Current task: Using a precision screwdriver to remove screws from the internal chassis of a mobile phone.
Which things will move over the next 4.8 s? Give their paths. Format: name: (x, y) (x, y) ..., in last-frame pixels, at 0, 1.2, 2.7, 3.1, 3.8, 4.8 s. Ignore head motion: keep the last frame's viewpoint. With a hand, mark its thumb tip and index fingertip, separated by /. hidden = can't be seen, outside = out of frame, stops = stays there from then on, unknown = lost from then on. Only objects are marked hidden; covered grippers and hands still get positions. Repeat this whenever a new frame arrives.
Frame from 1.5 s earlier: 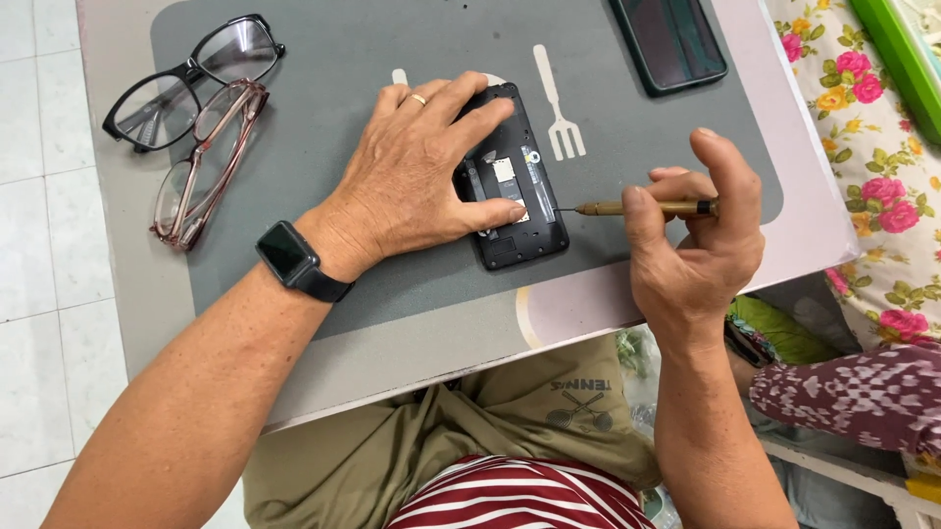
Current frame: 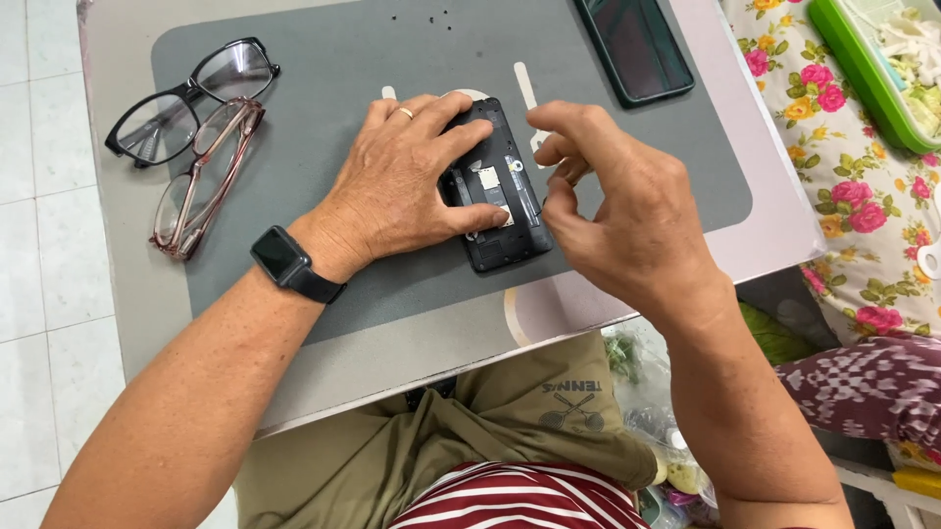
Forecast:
right hand: (576, 190)/(535, 127) (550, 162)/(541, 123) (551, 176)/(530, 140) (543, 173)/(525, 137) (565, 162)/(543, 127) (558, 174)/(541, 126)

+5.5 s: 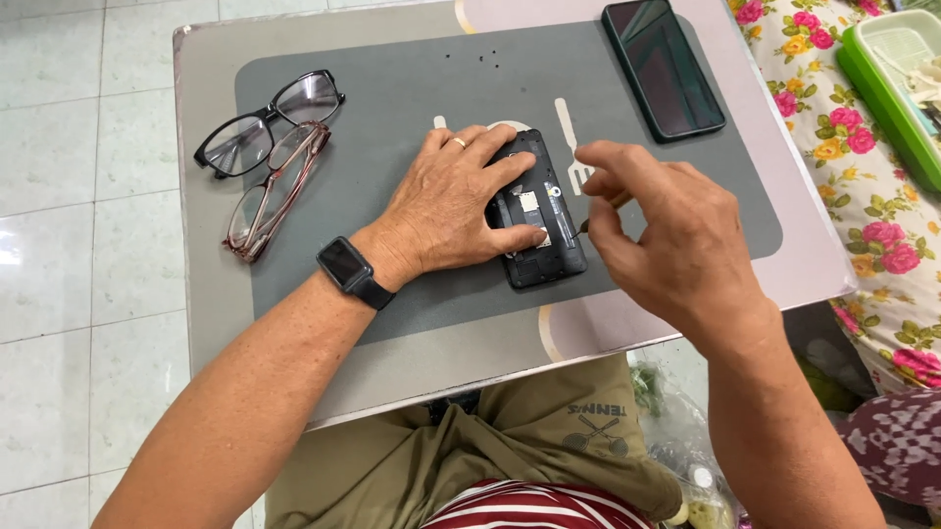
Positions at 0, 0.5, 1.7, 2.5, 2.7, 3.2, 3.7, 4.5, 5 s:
left hand: (540, 241)/(527, 167) (539, 238)/(528, 166) (538, 237)/(527, 165) (539, 239)/(527, 166) (538, 240)/(527, 167) (540, 239)/(526, 162) (537, 237)/(525, 158) (536, 228)/(541, 147) (536, 224)/(537, 143)
right hand: (609, 199)/(581, 159) (608, 198)/(584, 164) (587, 188)/(589, 159) (592, 188)/(571, 157) (588, 198)/(572, 159) (606, 185)/(595, 155) (596, 195)/(582, 156) (582, 180)/(595, 152) (591, 188)/(563, 166)

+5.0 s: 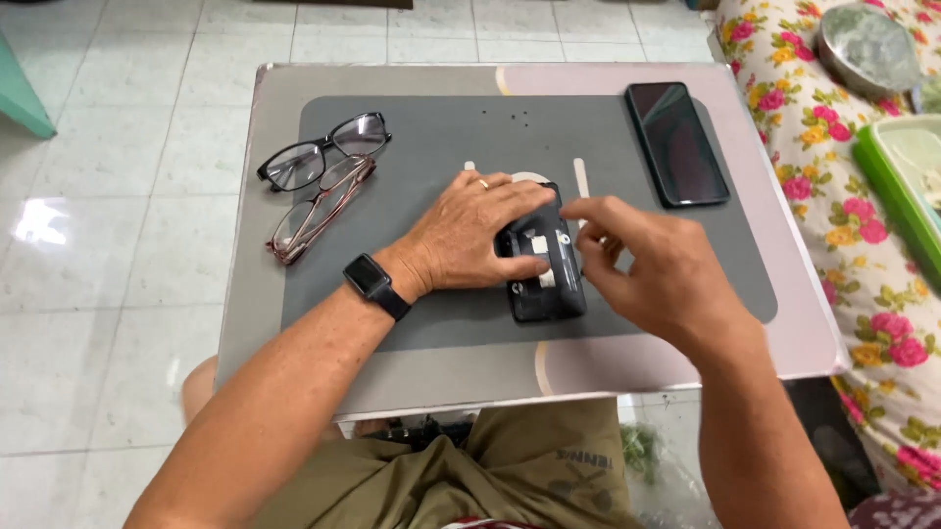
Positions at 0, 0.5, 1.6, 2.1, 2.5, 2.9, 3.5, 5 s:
gold precision screwdriver: (606, 245) (597, 238) (561, 200) (571, 208) (571, 218) stops
black phone with exposed chassis: (541, 251) (539, 248) (506, 216) (511, 227) stops
left hand: (543, 268)/(552, 196) (567, 336)/(580, 250) (517, 260)/(513, 174) (510, 267)/(513, 174) (511, 268)/(512, 177) stops
right hand: (592, 241)/(569, 219) (579, 245)/(560, 219) (569, 204)/(524, 183) (561, 203)/(533, 190) (543, 209)/(548, 206) (544, 209)/(538, 200) (548, 217)/(535, 202) (542, 219)/(536, 196)

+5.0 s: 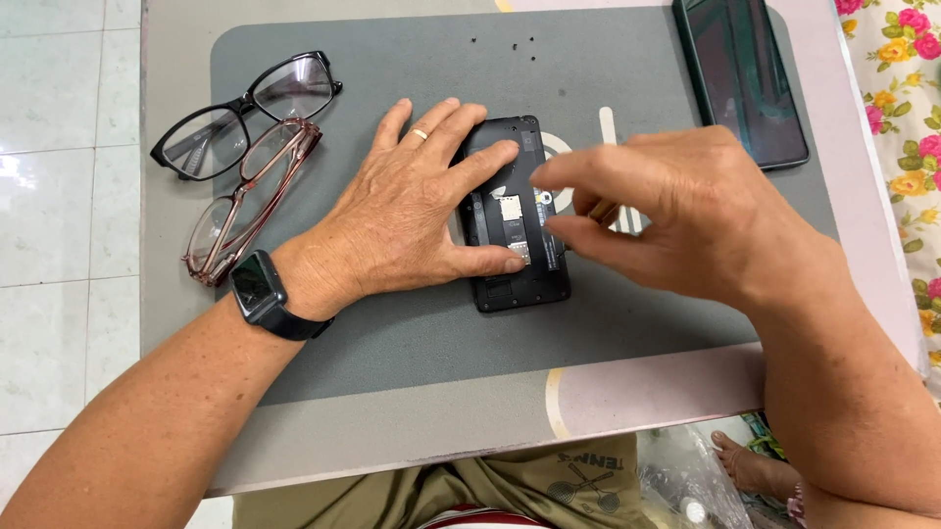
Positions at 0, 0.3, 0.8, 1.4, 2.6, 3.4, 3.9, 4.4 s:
right hand: (556, 216)/(548, 187) (565, 214)/(541, 213) (563, 206)/(561, 190) (550, 206)/(551, 184) (582, 222)/(551, 199) (588, 232)/(550, 204) (573, 233)/(552, 202) (592, 222)/(546, 206)

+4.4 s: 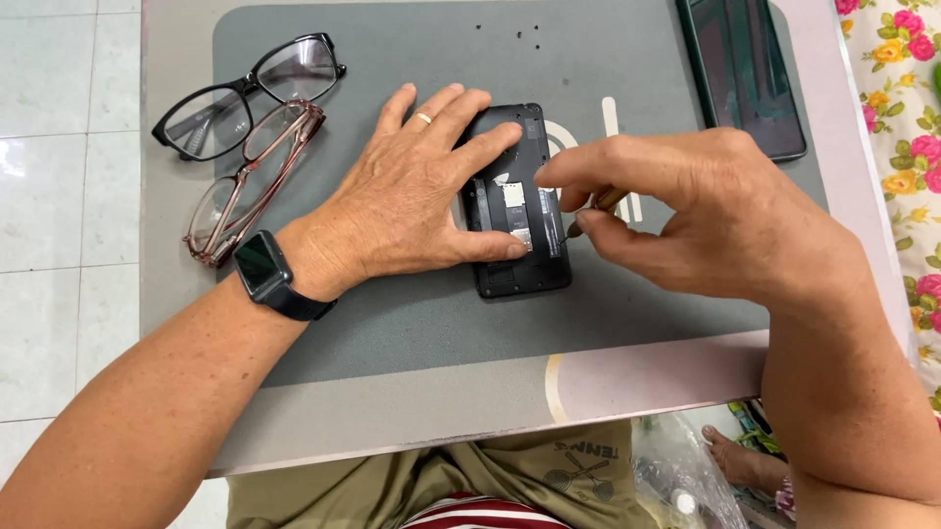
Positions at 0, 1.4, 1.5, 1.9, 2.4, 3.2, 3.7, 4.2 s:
gold precision screwdriver: (606, 200) (688, 63) (678, 40) (645, 41) (637, 45) (674, 32) (680, 34) (709, 39)
left hand: (517, 252)/(513, 134) (517, 267)/(518, 140) (519, 272)/(521, 148) (526, 87)/(534, 44) (543, 75)/(549, 66) (550, 70)/(546, 80) (529, 50)/(536, 57) (500, 121)/(469, 132)
right hand: (597, 206)/(552, 189) (655, 55)/outside (681, 19)/outside (658, 16)/outside (647, 23)/outside outside (678, 15)/outside outside/(748, 31)

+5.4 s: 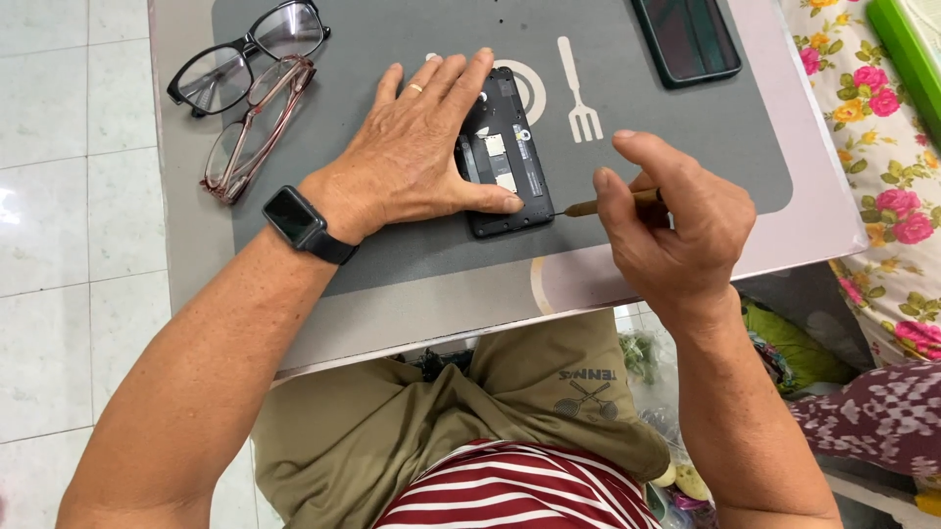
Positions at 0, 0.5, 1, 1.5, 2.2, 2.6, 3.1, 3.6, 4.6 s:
gold precision screwdriver: (617, 203) (613, 200) (592, 185) (576, 183) (579, 184) (575, 185) (591, 175) (593, 182) (594, 184)
left hand: (516, 211)/(487, 54) (517, 215)/(484, 52) (510, 167)/(489, 86) (504, 170)/(488, 88) stops
right hand: (607, 171)/(622, 144) (586, 172)/(589, 153) (559, 161)/(564, 150) (579, 184)/(531, 145) (580, 186)/(535, 145) (569, 181)/(532, 147) (565, 185)/(553, 112) (593, 186)/(569, 147) (586, 170)/(560, 153)

